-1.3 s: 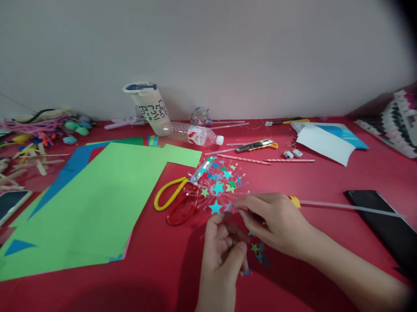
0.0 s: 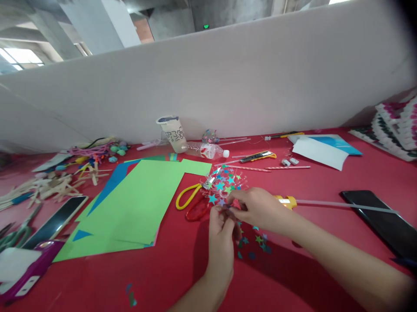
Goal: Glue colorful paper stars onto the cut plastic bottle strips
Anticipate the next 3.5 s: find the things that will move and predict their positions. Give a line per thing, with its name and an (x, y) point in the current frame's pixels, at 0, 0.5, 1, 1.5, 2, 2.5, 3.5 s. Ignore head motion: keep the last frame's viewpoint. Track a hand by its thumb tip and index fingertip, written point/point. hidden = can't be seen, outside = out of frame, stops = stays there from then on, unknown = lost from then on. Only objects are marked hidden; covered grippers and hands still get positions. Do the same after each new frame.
left hand: (234, 214)/(233, 211) (231, 206)/(230, 218) (246, 219)/(241, 229) (224, 206)/(213, 199) (234, 195)/(218, 188) (235, 200)/(229, 200) (238, 202)/(234, 210)
right hand: (234, 208)/(231, 207) (238, 197)/(236, 198) (257, 179)/(253, 180) (251, 186)/(247, 180) (239, 184)/(235, 176) (263, 198)/(260, 201) (258, 199)/(259, 206)

